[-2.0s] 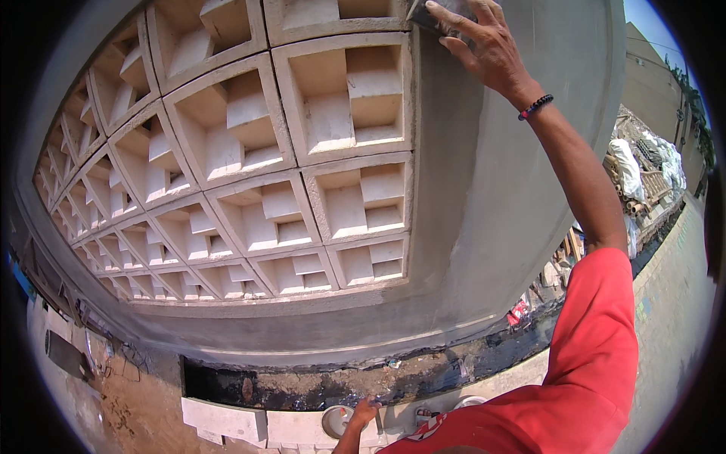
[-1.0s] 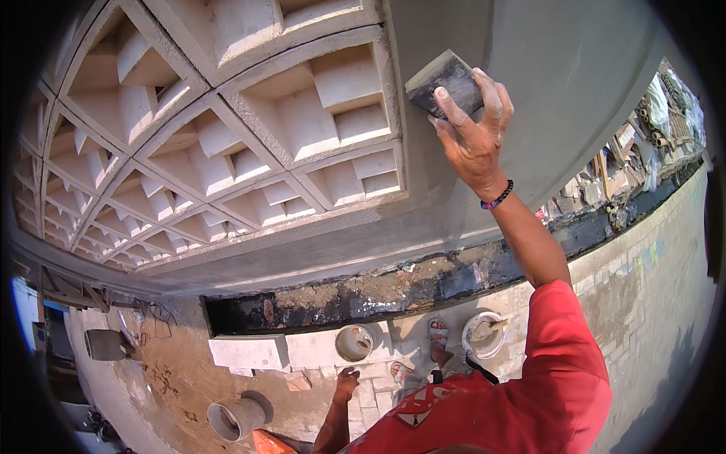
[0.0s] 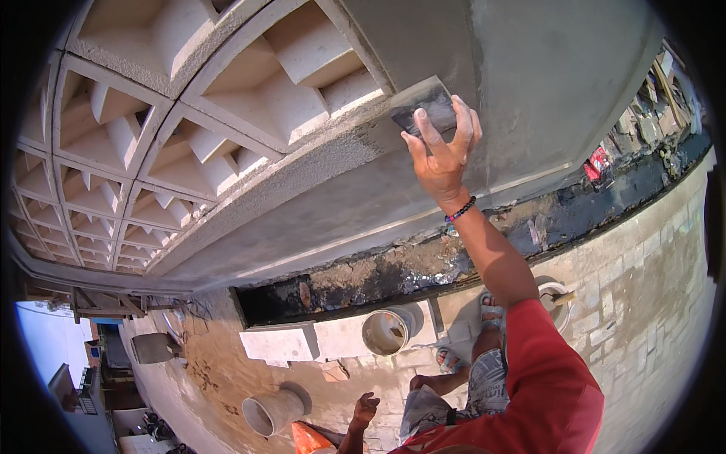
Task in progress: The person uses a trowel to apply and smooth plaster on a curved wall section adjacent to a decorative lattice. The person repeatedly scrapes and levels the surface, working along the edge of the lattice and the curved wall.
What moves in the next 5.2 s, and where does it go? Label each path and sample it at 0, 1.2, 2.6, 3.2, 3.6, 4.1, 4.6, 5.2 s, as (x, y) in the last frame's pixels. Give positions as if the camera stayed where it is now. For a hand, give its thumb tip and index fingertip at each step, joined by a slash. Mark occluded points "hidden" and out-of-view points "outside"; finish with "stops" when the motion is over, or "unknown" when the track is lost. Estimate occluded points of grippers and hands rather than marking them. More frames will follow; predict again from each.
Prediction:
dark rectangular sponge float: (424, 110) outside hidden hidden hidden hidden (534, 185) (421, 128)
left hand: (375, 404)/(374, 393) (387, 381)/(385, 377) (399, 337)/(399, 329) (400, 327)/(397, 322) (403, 327)/(400, 324) (404, 367)/(403, 363) (390, 398)/(387, 388) (395, 439)/(393, 432)
right hand: (417, 135)/(420, 116) (391, 13)/outside unknown

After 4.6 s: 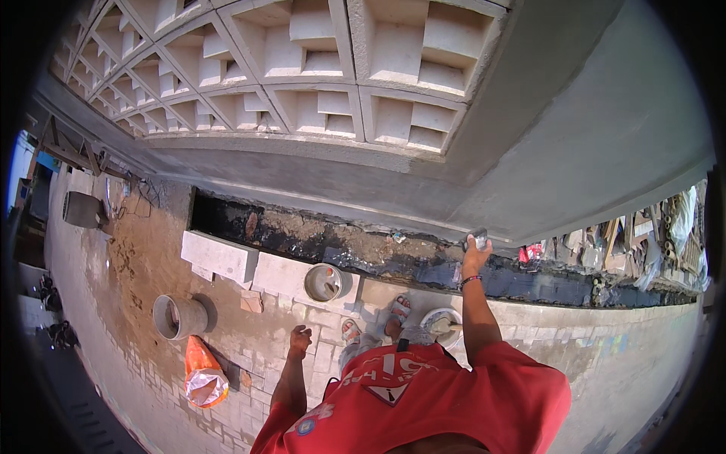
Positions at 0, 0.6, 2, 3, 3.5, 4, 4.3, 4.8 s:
dark rectangular sponge float: (478, 239) (438, 167) hidden (327, 382) (320, 281) stops
left hand: (307, 334)/(306, 326) (296, 372)/(294, 366) (276, 410)/(275, 406) (218, 390)/(221, 389) (206, 354)/(209, 351) (220, 310)/(222, 310) (250, 327)/(248, 323) (256, 304)/(251, 304)
right hand: (470, 234)/(487, 238) (413, 163)/(434, 177) (414, 433)/(417, 430) (315, 391)/(325, 384) (307, 293)/(320, 287) (337, 401)/(344, 395) (307, 365)/(317, 356) (284, 360)/(288, 353)

